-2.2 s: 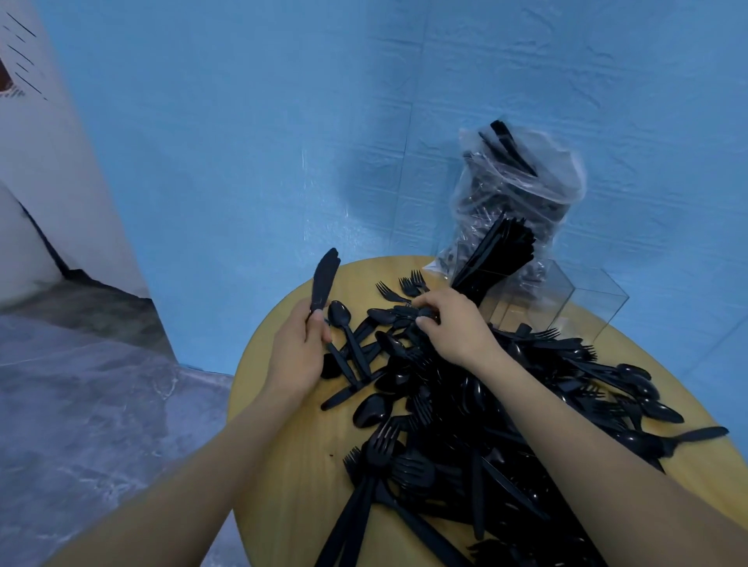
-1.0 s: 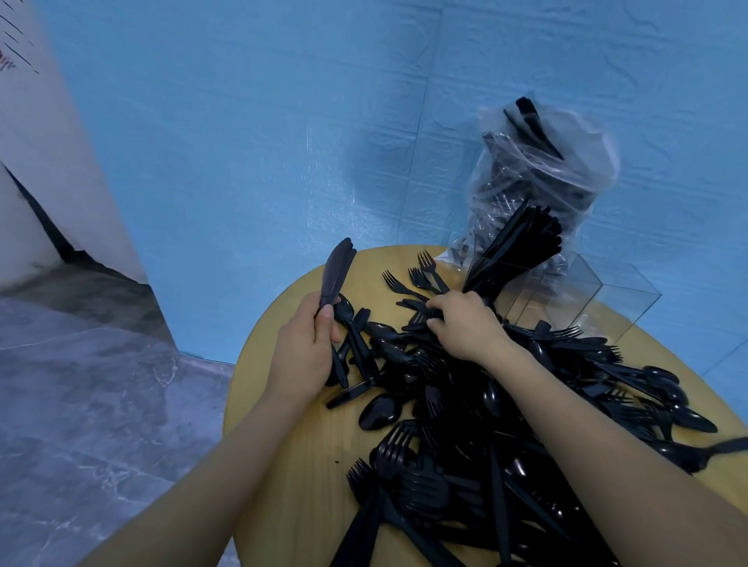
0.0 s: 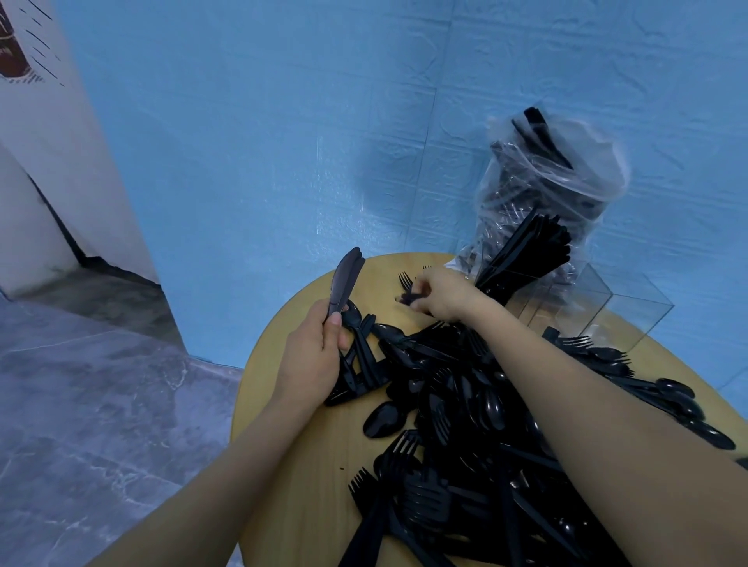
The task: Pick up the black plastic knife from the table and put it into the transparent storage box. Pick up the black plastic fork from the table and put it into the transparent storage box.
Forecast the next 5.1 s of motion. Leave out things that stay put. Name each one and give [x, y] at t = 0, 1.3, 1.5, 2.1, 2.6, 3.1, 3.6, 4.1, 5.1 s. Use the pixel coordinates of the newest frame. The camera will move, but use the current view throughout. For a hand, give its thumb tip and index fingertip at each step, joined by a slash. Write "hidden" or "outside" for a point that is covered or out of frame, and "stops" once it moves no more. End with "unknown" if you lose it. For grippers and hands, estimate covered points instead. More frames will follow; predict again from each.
bunch of black plastic knives: [341, 292] [483, 316] [481, 318] [541, 313] [564, 238] [532, 245] [516, 257] [512, 264] [512, 264]
left hand: [333, 309]/[348, 314] [485, 346]/[504, 356] [485, 343]/[505, 365] [552, 324]/[564, 356] [478, 256]/[486, 247] [482, 276]/[500, 258] [485, 289]/[497, 259] [427, 331]/[426, 310] [383, 362]/[377, 320]
right hand: [412, 306]/[413, 302] [519, 281]/[523, 267] [511, 282]/[511, 279] [559, 276]/[555, 273] [607, 201]/[614, 204] [539, 220]/[561, 205] [533, 233]/[535, 214] [510, 308]/[504, 290] [485, 344]/[467, 330]

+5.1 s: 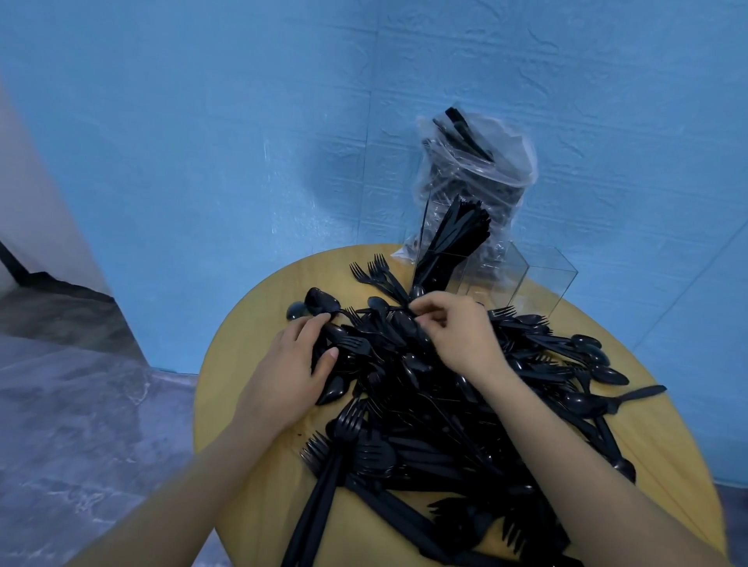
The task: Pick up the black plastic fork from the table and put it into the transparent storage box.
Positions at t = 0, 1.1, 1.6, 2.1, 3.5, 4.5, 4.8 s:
left hand: [334, 340]/[328, 304] [339, 340]/[334, 317] [344, 343]/[342, 327] [362, 361]/[362, 327] [365, 365]/[368, 330] [397, 401]/[399, 370] [462, 486]/[462, 405]
right hand: [422, 316]/[407, 306] [375, 341]/[367, 315] [453, 335]/[442, 308] [417, 348]/[416, 321] [454, 307]/[449, 299] [548, 410]/[539, 393] [641, 489]/[629, 462]

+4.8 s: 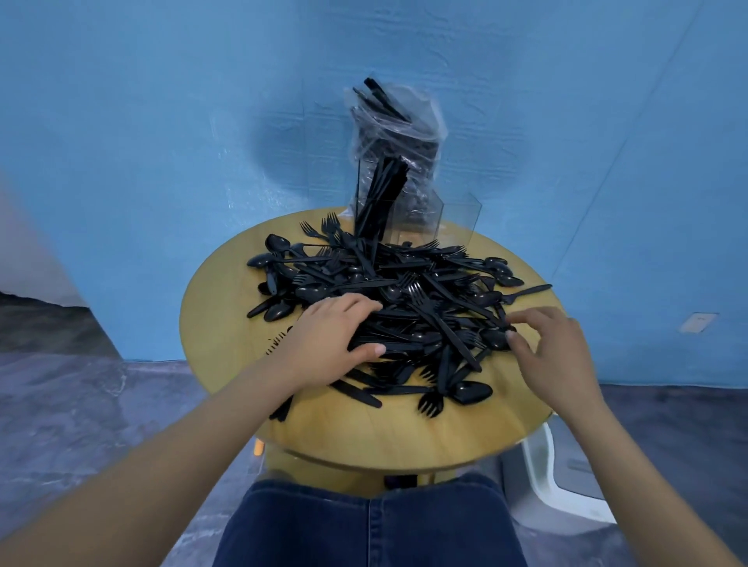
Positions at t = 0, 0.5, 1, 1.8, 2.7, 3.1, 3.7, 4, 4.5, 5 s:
bunch of black plastic forks: hidden hidden hidden hidden hidden hidden hidden hidden [418, 340] [411, 325]
left hand: [388, 344]/[388, 297] [399, 323]/[392, 309] [381, 264]/[375, 272] [312, 282]/[308, 264] [319, 312]/[303, 279] [314, 314]/[303, 291] [345, 338]/[347, 318] [408, 358]/[406, 329] [390, 344]/[396, 331] [387, 319]/[390, 314]
right hand: [510, 332]/[505, 319] [510, 349]/[500, 326] [482, 315]/[483, 297] [431, 307]/[437, 286] [392, 260]/[388, 258] [430, 330]/[426, 317] [446, 358]/[446, 333] [463, 349]/[471, 326] [471, 348]/[465, 341] [444, 332]/[447, 306]

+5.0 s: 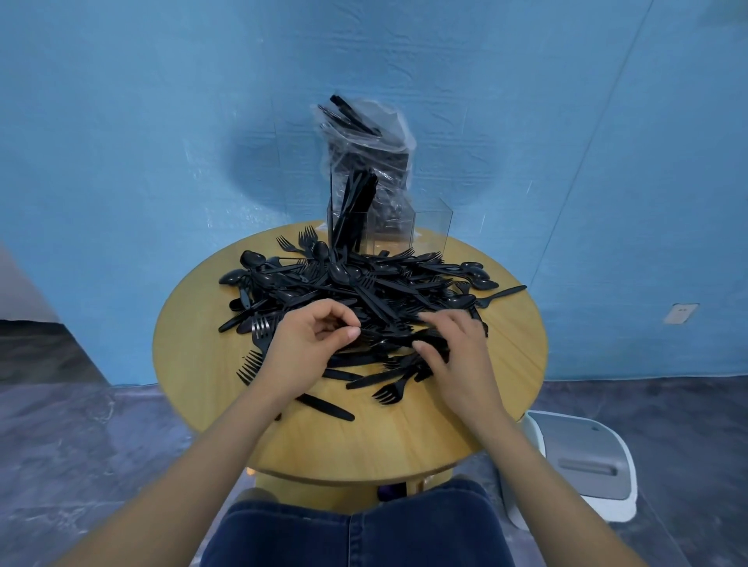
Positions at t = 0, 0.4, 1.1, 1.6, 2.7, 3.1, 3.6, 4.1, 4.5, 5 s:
bunch of black plastic forks: [381, 334] [368, 319] [313, 327] [267, 327] [260, 372] [270, 352] [257, 341] [242, 354] [215, 382] [222, 377]
left hand: [356, 331]/[358, 326] [340, 310]/[325, 291] [304, 314]/[316, 312] [250, 313]/[273, 305] [252, 357]/[259, 346] [266, 337]/[274, 323] [256, 317]/[270, 309] [242, 342]/[266, 337] [207, 360]/[227, 362] [217, 354]/[236, 357]
right hand: [415, 339]/[418, 313] [392, 326]/[384, 318] [335, 338]/[324, 312] [291, 339]/[279, 311] [318, 342]/[311, 331] [304, 310]/[295, 305] [260, 345]/[248, 323] [243, 364]/[227, 350] [252, 375]/[280, 351] [301, 349]/[302, 344]

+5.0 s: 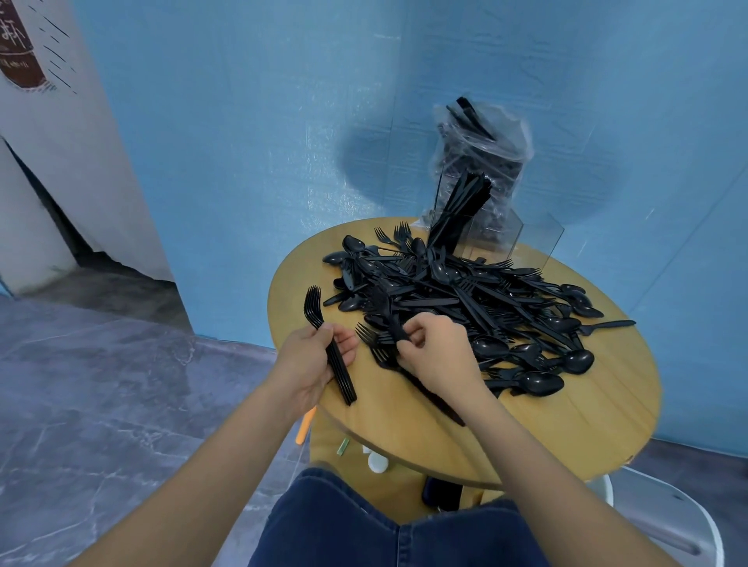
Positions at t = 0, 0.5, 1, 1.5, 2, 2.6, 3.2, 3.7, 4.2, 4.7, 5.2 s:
bunch of black plastic forks: [331, 347] [367, 337] [347, 341] [345, 348] [347, 347] [346, 349] [401, 307] [410, 283] [420, 274] [423, 272] [462, 247]
black plastic spoon: [539, 383] [539, 383] [539, 383] [548, 416] [555, 426] stops
left hand: [328, 326]/[347, 332] [364, 315]/[386, 318] [343, 321]/[360, 326] [341, 327]/[356, 331] [341, 329]/[358, 330] [342, 329]/[358, 329] [397, 287]/[416, 286] [407, 268]/[425, 268] [417, 259]/[431, 262] [425, 257]/[439, 262] [477, 232]/[489, 238]
right hand: [404, 337]/[403, 333] [385, 346]/[368, 331] [413, 334]/[408, 332] [407, 351]/[406, 332] [404, 344]/[402, 332] [414, 318]/[413, 310] [411, 286]/[412, 289] [410, 280]/[428, 273] [437, 260]/[430, 262] [440, 261]/[431, 253] [479, 211]/[479, 194]

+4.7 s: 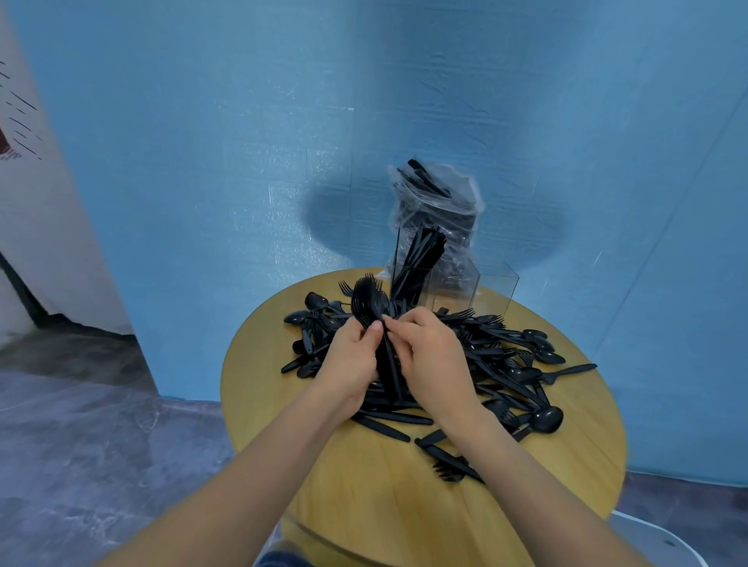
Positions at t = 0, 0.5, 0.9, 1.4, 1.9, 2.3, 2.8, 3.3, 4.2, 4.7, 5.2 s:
bunch of black plastic forks: [379, 334] [415, 307] [446, 281] [489, 243] [455, 279] stops
black plastic fork: hidden hidden hidden hidden hidden [359, 418] [359, 418] [355, 410] [343, 383] [341, 375] [343, 368]
left hand: [377, 321]/[392, 324] [427, 293]/[438, 300] [462, 267]/[470, 278] [437, 281]/[451, 262] [435, 285]/[453, 262] [411, 312]/[419, 296] [330, 392]/[330, 364] [338, 407]/[332, 391] [317, 374]/[320, 371] [317, 365]/[306, 354] [320, 354]/[329, 350]
right hand: [391, 326]/[383, 317] [427, 273]/[427, 255] [463, 248]/[457, 242] [508, 223]/[505, 219] [461, 257]/[468, 253] [457, 290]/[461, 280] [385, 402]/[387, 383] [377, 410]/[375, 397] [364, 392]/[353, 385] [367, 387]/[352, 381] [358, 378]/[346, 367]

